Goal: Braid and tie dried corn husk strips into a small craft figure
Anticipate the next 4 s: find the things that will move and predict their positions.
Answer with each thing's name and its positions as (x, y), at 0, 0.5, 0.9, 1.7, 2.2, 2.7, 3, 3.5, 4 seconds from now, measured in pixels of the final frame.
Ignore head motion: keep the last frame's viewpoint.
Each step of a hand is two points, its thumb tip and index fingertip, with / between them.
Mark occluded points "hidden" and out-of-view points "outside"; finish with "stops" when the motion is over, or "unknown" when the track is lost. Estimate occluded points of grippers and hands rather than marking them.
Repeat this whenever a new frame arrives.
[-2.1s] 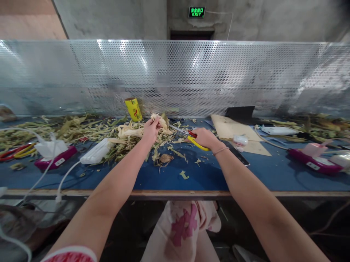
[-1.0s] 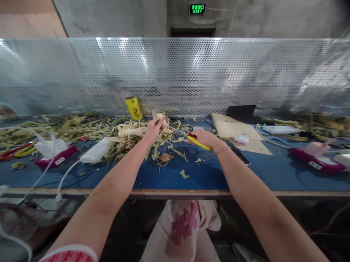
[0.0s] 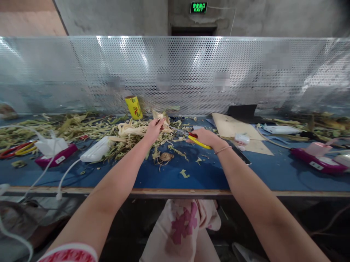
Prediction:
scissors with red and yellow handles: (191, 137) (187, 134) (182, 149) stops
small pale corn husk piece: (162, 119) (161, 121) (166, 125) (180, 127) (178, 132) (181, 129) stops
left hand: (164, 119)/(166, 120) (163, 118)/(162, 121) (173, 126)/(169, 123) (183, 131)/(179, 132) (182, 138)/(177, 139) (183, 135)/(178, 136) (183, 135)/(178, 136) (180, 134)/(177, 134) (183, 133)/(179, 133)
right hand: (186, 140)/(195, 141) (181, 135)/(189, 139) (180, 138)/(187, 144) (182, 128)/(183, 130) (180, 132)/(181, 134) (183, 128)/(185, 128) (183, 130)/(186, 127) (184, 130)/(186, 128) (181, 131)/(184, 131)

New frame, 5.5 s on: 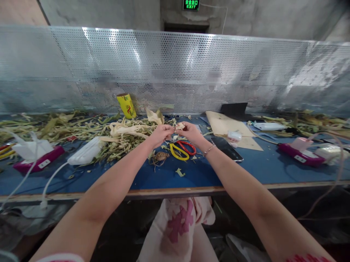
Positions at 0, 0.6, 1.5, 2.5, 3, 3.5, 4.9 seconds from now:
small pale corn husk piece: (179, 127) (181, 130) (181, 134) (181, 133) (180, 124) (176, 126) (172, 128)
right hand: (174, 132)/(177, 130) (177, 135)/(178, 133) (181, 139)/(179, 136) (177, 135)/(178, 134) (180, 129)/(181, 120) (178, 130)/(180, 123) (178, 129)/(178, 127)

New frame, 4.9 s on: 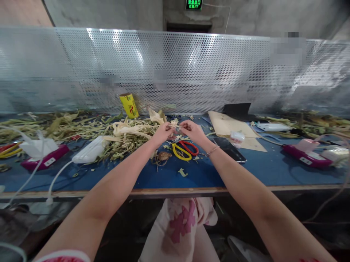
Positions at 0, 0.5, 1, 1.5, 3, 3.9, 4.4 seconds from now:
small pale corn husk piece: (174, 127) (164, 129) hidden hidden hidden hidden hidden
bundle of long pale corn husk strips: (129, 129) (129, 129) (129, 129) (129, 129) (134, 125) (146, 126) (148, 127)
left hand: (178, 128)/(174, 127) (165, 128)/(165, 127) (142, 122)/(139, 120) unknown
right hand: (181, 129)/(180, 127) (182, 130)/(181, 129) (180, 132)/(179, 132) (180, 133)/(179, 133) (177, 137)/(178, 138) stops

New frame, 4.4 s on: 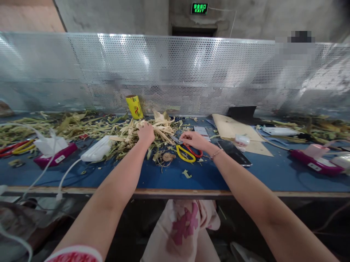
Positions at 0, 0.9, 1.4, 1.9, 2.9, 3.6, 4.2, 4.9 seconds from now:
bundle of long pale corn husk strips: (153, 128) (180, 127) (182, 131) (179, 131) (174, 131) (177, 132) (175, 129) (179, 134)
left hand: (151, 132)/(151, 127) (175, 135)/(178, 133) (181, 137)/(180, 129) (174, 131)/(177, 127) (167, 122)/(162, 112) (165, 117)/(164, 125) (153, 113)/(158, 122) (183, 137)/(179, 135)
right hand: (182, 140)/(181, 142) (183, 132)/(182, 125) (183, 136)/(183, 133) (186, 131)/(186, 128) (184, 134)/(181, 134) (189, 127)/(190, 128) (195, 123)/(196, 125) (186, 130)/(194, 133)

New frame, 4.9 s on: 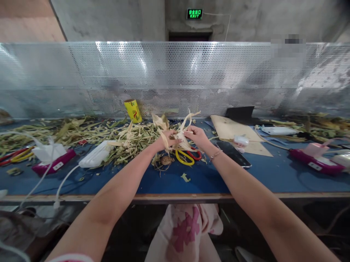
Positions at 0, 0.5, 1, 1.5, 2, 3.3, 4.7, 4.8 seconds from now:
bundle of long pale corn husk strips: (177, 138) (176, 138) (177, 138) (180, 137) (177, 132) (176, 133) (176, 128) (176, 128)
left hand: (181, 140)/(178, 138) (180, 140)/(173, 139) (178, 143)/(175, 138) (181, 138)/(177, 135) (176, 133)/(172, 130) (173, 135)/(171, 132) (172, 132)/(170, 126) (172, 132)/(170, 126)
right hand: (184, 133)/(192, 135) (181, 136)/(180, 137) (179, 139)/(179, 141) (184, 132)/(182, 135) (183, 132)/(180, 133) (181, 136)/(177, 133) (183, 131)/(183, 124) (183, 131)/(184, 121)

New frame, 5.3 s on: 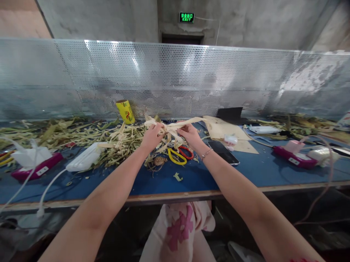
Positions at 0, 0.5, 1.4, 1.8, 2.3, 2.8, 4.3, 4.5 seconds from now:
bundle of long pale corn husk strips: (170, 130) (171, 131) (172, 137) (172, 140) (171, 138) stops
left hand: (165, 133)/(163, 128) (168, 133)/(164, 129) (166, 130)/(163, 134) (173, 137)/(172, 134) (167, 132)/(168, 134) (168, 132)/(168, 134) (172, 133)/(171, 136) (168, 131)/(168, 133)
right hand: (176, 130)/(175, 124) (178, 127)/(179, 131) (175, 134)/(176, 120) (174, 135)/(174, 120) (175, 135)/(175, 118) (174, 133)/(176, 132) stops

